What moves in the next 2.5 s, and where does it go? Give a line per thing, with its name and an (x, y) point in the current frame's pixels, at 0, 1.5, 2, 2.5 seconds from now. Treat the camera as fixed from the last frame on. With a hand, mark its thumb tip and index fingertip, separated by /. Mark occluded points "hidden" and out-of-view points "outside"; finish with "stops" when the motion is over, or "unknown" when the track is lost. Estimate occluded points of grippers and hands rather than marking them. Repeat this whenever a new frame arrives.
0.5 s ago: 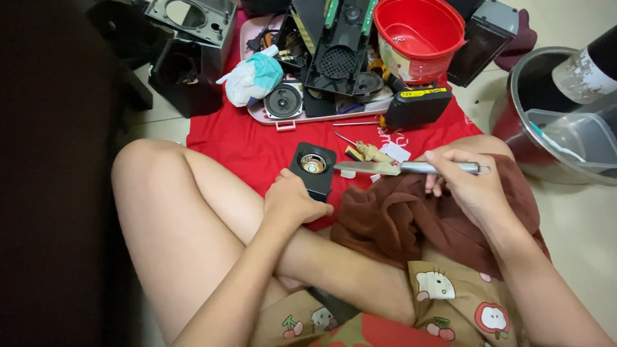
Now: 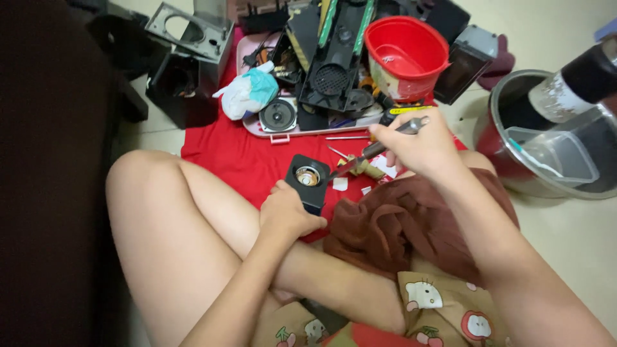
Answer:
small black speaker box: (307, 183) (314, 184) (314, 172) (317, 171)
knife with silver handle: (375, 148) (383, 176) (381, 187) (403, 179)
left hand: (327, 222)/(286, 194) (304, 227)/(276, 186) (313, 211)/(278, 179) (317, 206)/(282, 179)
right hand: (377, 131)/(386, 147) (388, 173)/(392, 178) (395, 195)/(387, 192) (424, 185)/(408, 183)

